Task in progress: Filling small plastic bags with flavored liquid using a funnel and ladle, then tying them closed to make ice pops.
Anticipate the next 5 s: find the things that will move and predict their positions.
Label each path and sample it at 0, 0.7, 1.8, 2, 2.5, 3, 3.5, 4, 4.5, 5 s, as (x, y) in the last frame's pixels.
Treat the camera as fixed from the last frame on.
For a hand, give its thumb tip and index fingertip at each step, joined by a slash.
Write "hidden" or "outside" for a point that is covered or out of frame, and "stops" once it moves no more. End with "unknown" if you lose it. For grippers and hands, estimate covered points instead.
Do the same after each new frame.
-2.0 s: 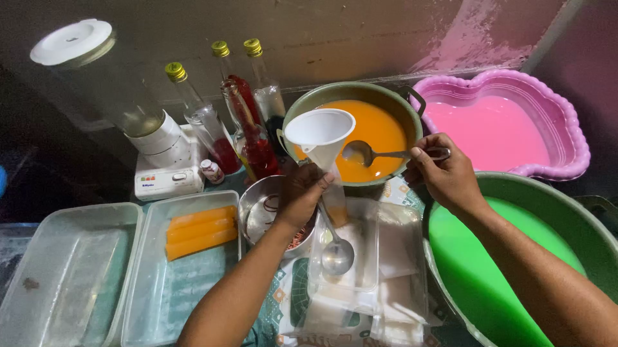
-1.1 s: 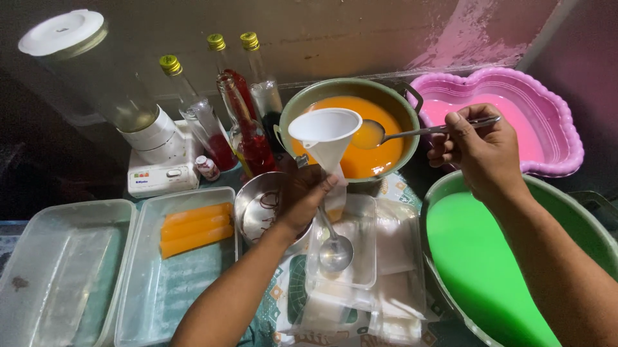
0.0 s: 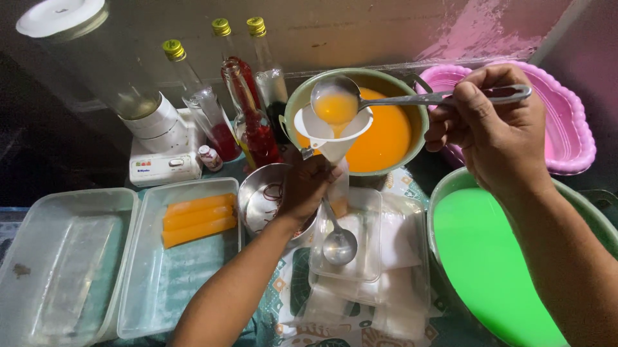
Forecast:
metal ladle: (396, 100) (422, 82) (404, 133) (411, 125) (428, 70) (401, 92) (451, 42) (398, 141) (400, 135) (423, 77)
right hand: (462, 85)/(469, 83) (482, 102)/(488, 97) (420, 129)/(424, 128) (441, 110)/(443, 112) (488, 45)/(499, 51) (459, 101)/(465, 94) (506, 121)/(517, 110) (410, 141)/(411, 137) (438, 120)/(440, 120) (492, 51)/(503, 54)

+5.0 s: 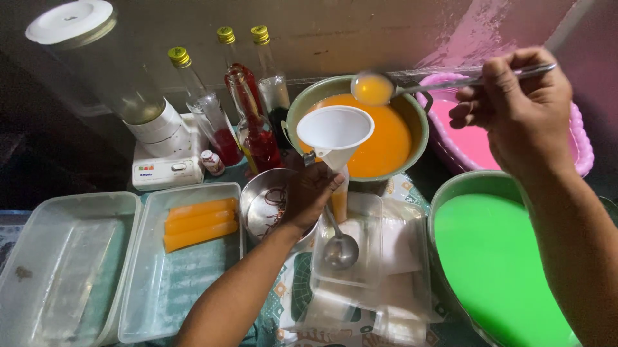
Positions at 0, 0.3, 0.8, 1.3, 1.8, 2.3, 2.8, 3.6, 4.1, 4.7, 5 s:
white plastic funnel: (335, 135) (336, 136) (335, 135) (337, 135) (337, 138) (337, 137) (341, 138) (372, 188) (344, 257) (334, 253) (334, 253)
metal ladle: (427, 88) (411, 94) (413, 97) (416, 125) (422, 146) (392, 220) (369, 221) stops
narrow plastic ice pop bag: (339, 200) (340, 200) (340, 199) (340, 199) (339, 200) (340, 200) (341, 200) (327, 185) (342, 196) stops
left hand: (342, 176)/(336, 180) (343, 176)/(337, 184) (343, 175)/(338, 181) (343, 175)/(336, 185) (343, 177)/(339, 182) (343, 177)/(337, 189) (348, 177)/(336, 190) (342, 181)/(348, 173) (348, 179)/(349, 169) (347, 176)/(342, 168) (345, 175)/(343, 165)
right hand: (492, 61)/(502, 63) (486, 74)/(499, 73) (495, 88)/(496, 86) (456, 136)/(462, 128) (447, 171)/(444, 164) (424, 198)/(424, 201) (415, 180)/(430, 149) (416, 208)/(405, 199) (384, 249)/(374, 252) (350, 176)/(347, 170) (350, 174)/(347, 166)

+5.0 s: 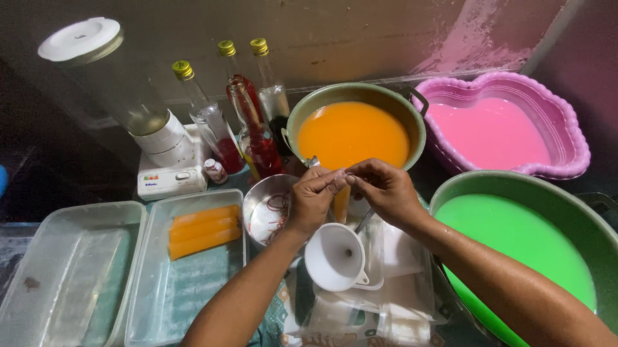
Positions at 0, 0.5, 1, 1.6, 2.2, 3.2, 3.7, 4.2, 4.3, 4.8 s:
narrow plastic ice pop bag: (341, 200) (338, 203) (340, 196) (377, 186) (374, 198) (353, 199) (353, 199) (348, 198) stops
left hand: (344, 180)/(342, 169) (345, 182)/(345, 170) (338, 165)/(342, 173) (386, 140)/(389, 159) (365, 150)/(371, 171) (336, 163)/(342, 177) (327, 176)/(332, 171) (324, 179)/(329, 175) stops
right hand: (349, 179)/(346, 171) (351, 180)/(343, 176) (362, 192)/(364, 165) (371, 190)/(376, 170) (374, 202)/(368, 186) (364, 205)/(352, 195) (369, 191)/(351, 186) (360, 207)/(350, 193) (363, 201)/(348, 190) (349, 218)/(347, 191)

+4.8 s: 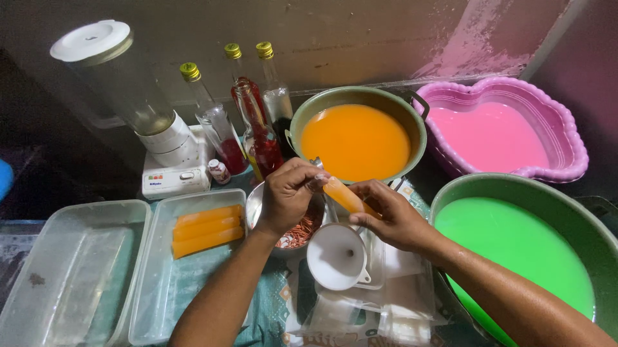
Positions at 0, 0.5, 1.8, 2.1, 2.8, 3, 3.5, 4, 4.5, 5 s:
narrow plastic ice pop bag: (347, 199) (346, 199) (330, 195) (318, 185) (323, 193) (325, 192) (322, 194) (334, 204) (351, 215) (367, 222)
left hand: (325, 176)/(328, 176) (326, 175)/(328, 177) (308, 166)/(305, 169) (311, 169)/(308, 171) (309, 168)/(306, 170) (311, 167)/(308, 170) (311, 170)/(308, 171) (324, 175)/(321, 176) (348, 197)/(349, 195) (366, 197)/(366, 197)
right hand: (350, 218)/(347, 192) (357, 199)/(344, 188) (362, 200)/(366, 190) (313, 225)/(313, 224) (293, 221)/(299, 224) (299, 232)/(303, 230) (301, 230)/(314, 229) (367, 202)/(362, 185) (382, 184)/(379, 182) (378, 190)/(376, 186)

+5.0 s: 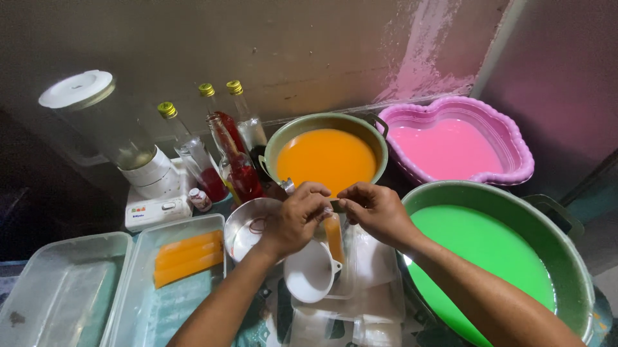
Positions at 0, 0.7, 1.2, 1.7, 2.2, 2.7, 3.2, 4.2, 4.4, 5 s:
narrow plastic ice pop bag: (333, 234) (334, 235) (331, 235) (327, 233) (325, 230) (345, 192) (340, 172) (334, 221) (345, 206) (335, 228)
red rubber band: (335, 200) (336, 206) (332, 210) (331, 210) (332, 209) (332, 212) (338, 204) (352, 188) (346, 190) (353, 204)
left hand: (330, 210)/(329, 210) (331, 213)/(335, 212) (326, 209)/(328, 210) (319, 205)/(317, 209) (320, 203)/(315, 204) (326, 181)/(322, 185) (346, 169)/(336, 170) (343, 179)/(336, 182) (337, 183)/(330, 185) (346, 198)/(334, 198)
right hand: (342, 203)/(341, 200) (340, 212)/(335, 200) (343, 213)/(339, 207) (344, 212)/(345, 213) (346, 211)/(351, 216) (335, 239)/(329, 241) (372, 192)/(366, 196) (362, 190)/(360, 191) (348, 198)/(348, 200) (349, 214)/(353, 216)

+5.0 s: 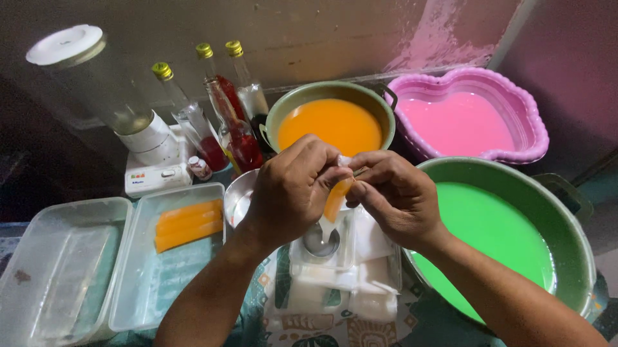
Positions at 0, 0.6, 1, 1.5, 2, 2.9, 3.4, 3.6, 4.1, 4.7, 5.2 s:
narrow plastic ice pop bag: (335, 200) (331, 227) (336, 225) (334, 221) (331, 228) (326, 227) stops
red rubber band: (355, 174) hidden hidden hidden hidden hidden hidden hidden (333, 200) stops
left hand: (349, 168)/(336, 168) (329, 192)/(323, 198) (331, 198)/(329, 200) (331, 189)/(333, 192) (338, 200)/(342, 201) (327, 199)/(328, 205) (324, 202)/(326, 203) (319, 196)/(325, 200) (324, 205)/(325, 206) (323, 203)/(325, 198) (328, 216)/(333, 198)
right hand: (351, 186)/(355, 187) (332, 205)/(338, 205) (338, 204)/(348, 202) (345, 199)/(345, 200) (338, 199)/(337, 196) (333, 207)/(335, 207) (334, 205)/(333, 201) (332, 202)/(331, 199) (341, 200)/(338, 196) (344, 195)/(336, 192) (343, 206)/(340, 193)

